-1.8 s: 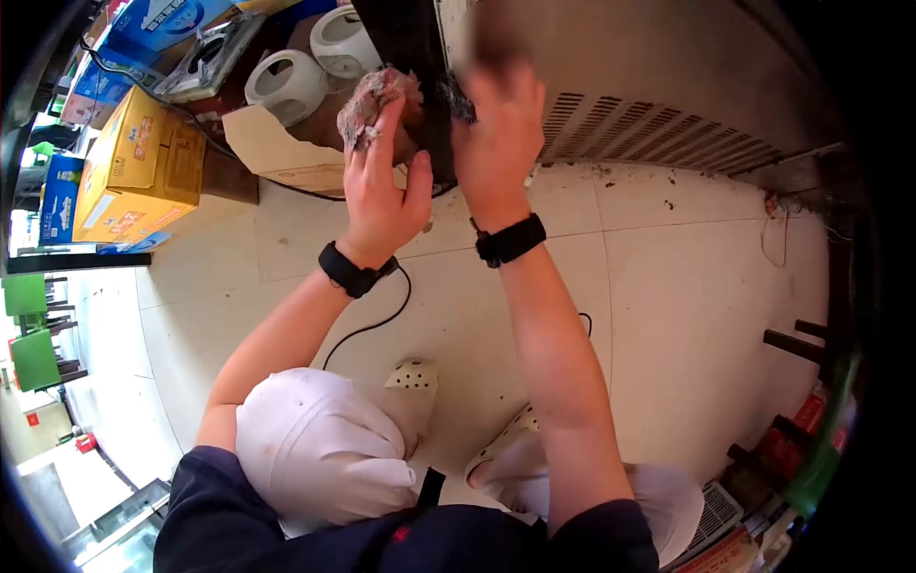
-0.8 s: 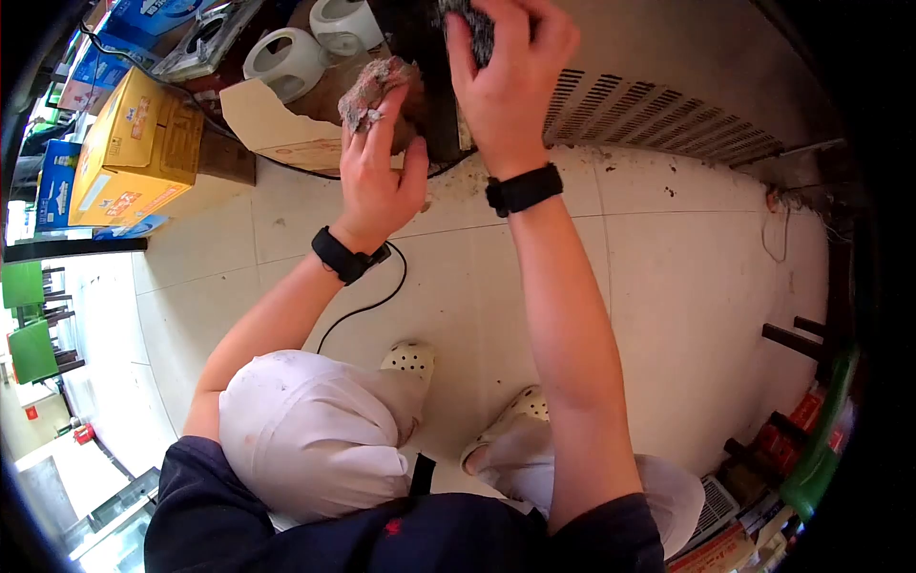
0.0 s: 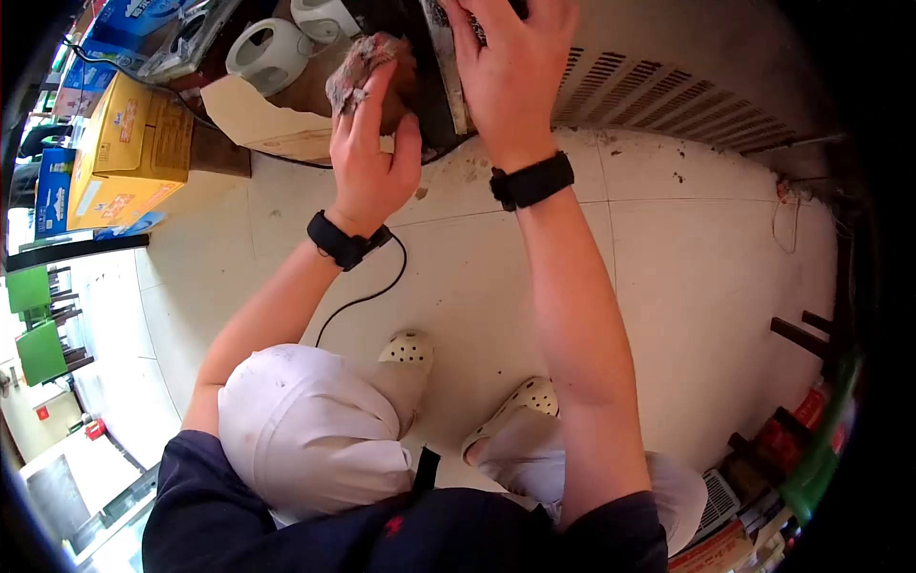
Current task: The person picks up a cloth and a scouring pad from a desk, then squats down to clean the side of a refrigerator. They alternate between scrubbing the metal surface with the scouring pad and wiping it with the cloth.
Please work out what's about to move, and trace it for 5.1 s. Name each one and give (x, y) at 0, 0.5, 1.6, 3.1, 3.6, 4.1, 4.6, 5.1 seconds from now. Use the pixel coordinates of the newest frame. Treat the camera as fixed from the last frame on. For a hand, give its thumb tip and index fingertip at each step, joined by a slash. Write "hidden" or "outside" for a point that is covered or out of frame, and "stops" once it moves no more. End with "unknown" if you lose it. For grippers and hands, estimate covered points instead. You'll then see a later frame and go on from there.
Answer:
ragged pinkish-brown cloth: (369, 74) (362, 69) (370, 67) (378, 110) (368, 95) outside (429, 101) outside
steel wool scouring pad: (487, 14) (479, 42) (475, 98) (487, 86) (487, 85) (512, 95) (555, 109) (587, 122)
left hand: (404, 120)/(391, 65) (400, 113)/(388, 63) (412, 106)/(401, 56) (403, 107)/(396, 50) (420, 116)/(418, 61) (464, 31)/outside (443, 147)/(441, 101) (464, 61)/outside
right hand: (454, 18)/(460, 13) (448, 50)/(451, 48) (456, 101)/(457, 100) (476, 111)/(471, 105) (477, 92)/(481, 85) (492, 80)/(508, 83) (546, 89)/(563, 91) (579, 95)/(595, 104)

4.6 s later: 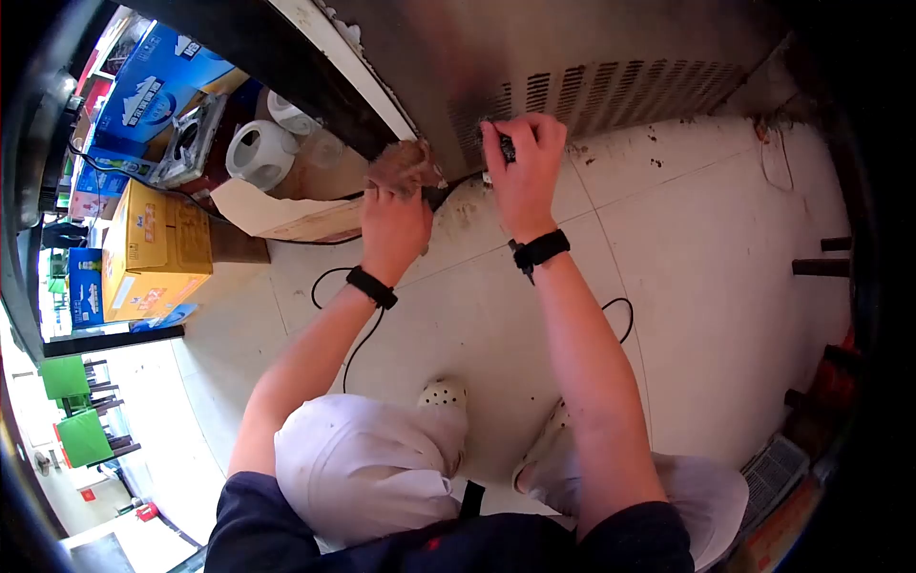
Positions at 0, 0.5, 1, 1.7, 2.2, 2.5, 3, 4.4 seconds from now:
ragged pinkish-brown cloth: (402, 168) (348, 89) (425, 175) (428, 189) (365, 150) (354, 146) (341, 153) (346, 148)
steel wool scouring pad: (499, 145) (530, 147) (524, 169) outside hidden hidden hidden outside
left hand: (424, 204)/(411, 165) (410, 131)/(360, 77) (440, 211)/(421, 196) (455, 236)/(436, 209) (432, 189)/(397, 129) (426, 180)/(384, 130) (421, 186)/(366, 123) (426, 185)/(368, 132)
right hand: (487, 130)/(500, 127) (516, 125)/(531, 128) (512, 153)/(524, 154) outside unknown

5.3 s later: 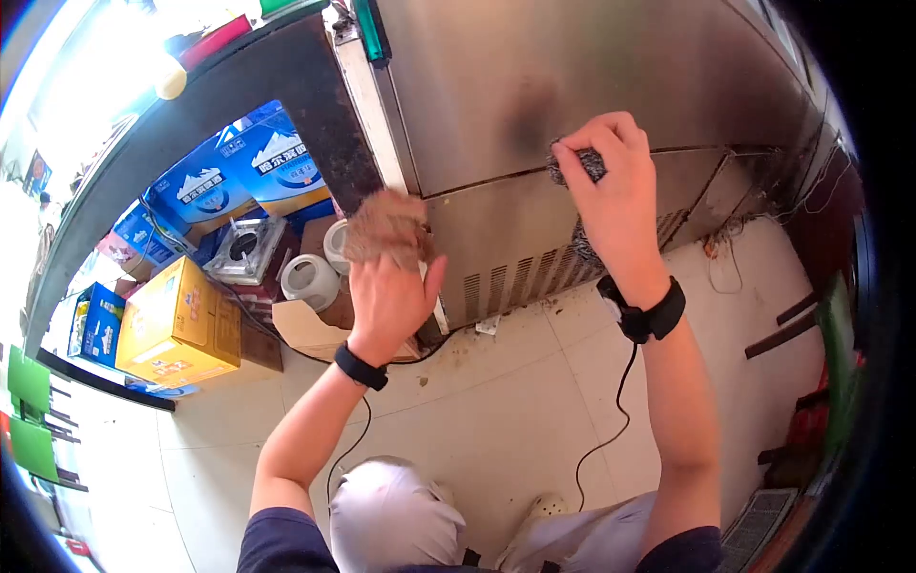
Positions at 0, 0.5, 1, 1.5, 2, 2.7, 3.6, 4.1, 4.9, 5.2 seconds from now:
ragged pinkish-brown cloth: (388, 229) (329, 93) (436, 311) (431, 313) (416, 371) (415, 365) (414, 367) (415, 365) (426, 343) (423, 346)
steel wool scouring pad: (578, 165) (590, 166) (593, 185) (483, 308) (450, 333) (452, 337) (443, 327) (444, 325) (449, 331) (445, 333)
left hand: (439, 264)/(415, 230) (429, 157)/(368, 161) (458, 340)/(445, 323) (441, 336)/(437, 323) (434, 399)/(423, 396) (436, 384)/(425, 367) (437, 386)/(425, 357) (440, 386)/(429, 367) (441, 364)/(438, 349) (437, 365)/(434, 358)
right hand: (565, 150)/(574, 149) (577, 146)/(587, 143) (581, 175)/(589, 171) (475, 307)/(478, 300) (446, 326)/(451, 324) (440, 332)/(451, 325) (439, 321)/(445, 321) (444, 321)/(450, 321) stops

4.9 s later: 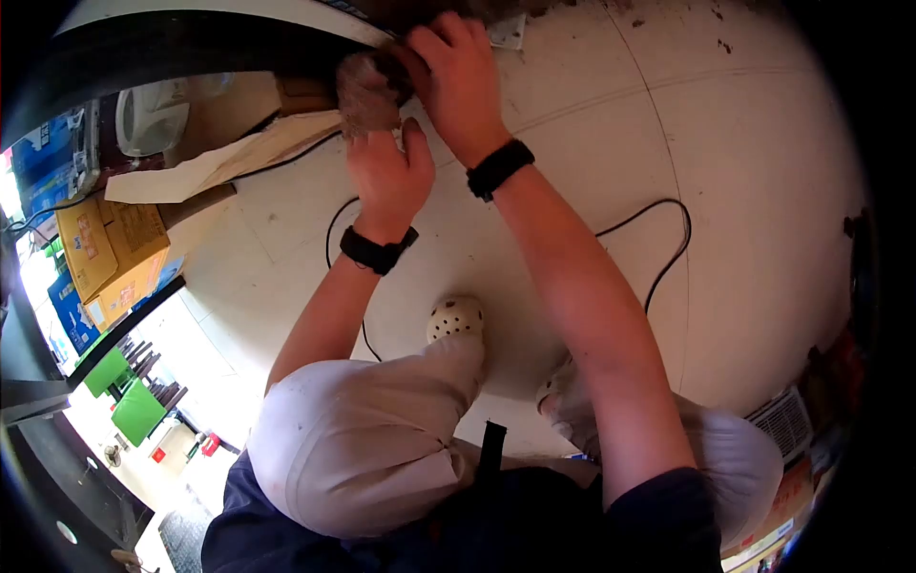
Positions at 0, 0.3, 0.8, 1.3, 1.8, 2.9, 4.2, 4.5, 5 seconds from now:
ragged pinkish-brown cloth: (371, 95) (362, 105) (361, 103) (362, 110) (361, 111) (359, 121) (423, 92) (362, 24) outside
steel wool scouring pad: (414, 60) (405, 66) (420, 66) (425, 66) (433, 74) (437, 84) (574, 64) hidden hidden
left hand: (414, 128)/(400, 99) (402, 133)/(391, 121) (397, 127)/(386, 119) (399, 133)/(387, 123) (397, 141)/(385, 133) (409, 137)/(389, 118) (451, 126)/(444, 95) (461, 119)/(423, 94) (266, 40)/(219, 21)
right hand: (409, 57)/(407, 44) (402, 53)/(414, 52) (410, 59)/(421, 59) (427, 58)/(437, 58) (431, 64)/(444, 63) (431, 74)/(442, 69) (563, 36)/(583, 37) unknown

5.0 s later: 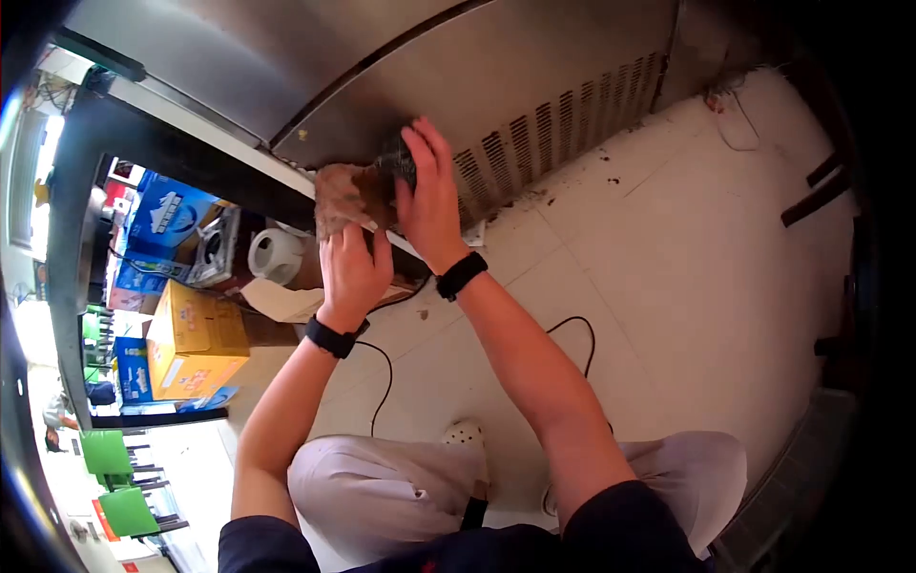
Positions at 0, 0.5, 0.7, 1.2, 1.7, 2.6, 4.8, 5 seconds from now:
ragged pinkish-brown cloth: (349, 198) (382, 207) (374, 202) (355, 207) (344, 195) (386, 142) (412, 158) (400, 170)
steel wool scouring pad: (399, 162) (425, 200) (426, 199) (459, 144) (519, 130) (578, 96) (435, 224) (436, 219)
left hand: (380, 236)/(366, 226) (407, 230)/(389, 185) (391, 230)/(390, 189) (374, 226)/(358, 204) (365, 206)/(325, 176) (420, 173)/(394, 115) (450, 195)/(421, 202) (435, 197)/(412, 188)
right hand: (409, 173)/(417, 126) (427, 207)/(440, 186) (418, 195)/(427, 182) (448, 163)/(465, 132) (503, 152)/(512, 130) (578, 99)/(589, 91) (434, 230)/(471, 207) (548, 146)/(575, 141)

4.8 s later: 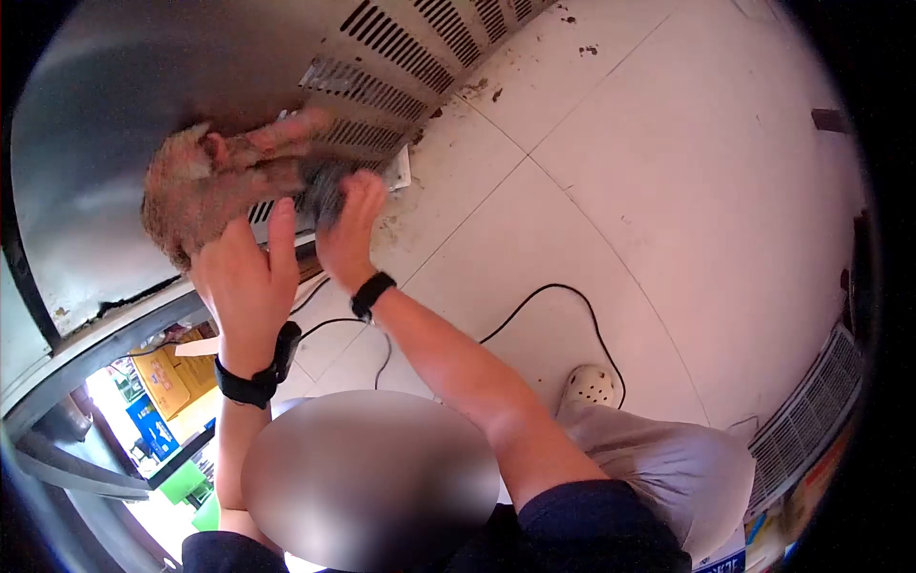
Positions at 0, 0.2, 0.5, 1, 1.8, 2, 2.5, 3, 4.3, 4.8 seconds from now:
ragged pinkish-brown cloth: (208, 183) (202, 212) (162, 191) (144, 200) (126, 207) (169, 212) (392, 1) outside (292, 211) (324, 201)
steel wool scouring pad: (328, 193) (325, 188) (321, 180) (380, 127) (283, 200) outside (592, 42) (644, 117) (573, 120) (600, 135)
left hand: (285, 207)/(257, 228) (265, 220)/(237, 214) (235, 183)/(201, 154) (199, 195)/(167, 148) (153, 206)/(105, 171) (228, 213)/(165, 172) (454, 69)/(428, 59) (467, 69)/(442, 39) (328, 237)/(313, 241) (359, 237)/(341, 227)
right hand: (332, 198)/(369, 151) (462, 24)/(507, 6) (332, 193)/(355, 141) (368, 142)/(407, 110) (311, 182)/(318, 143) outside (594, 39)/(614, 57) (656, 116)/(663, 125) (591, 120)/(599, 105) (612, 135)/(621, 123)

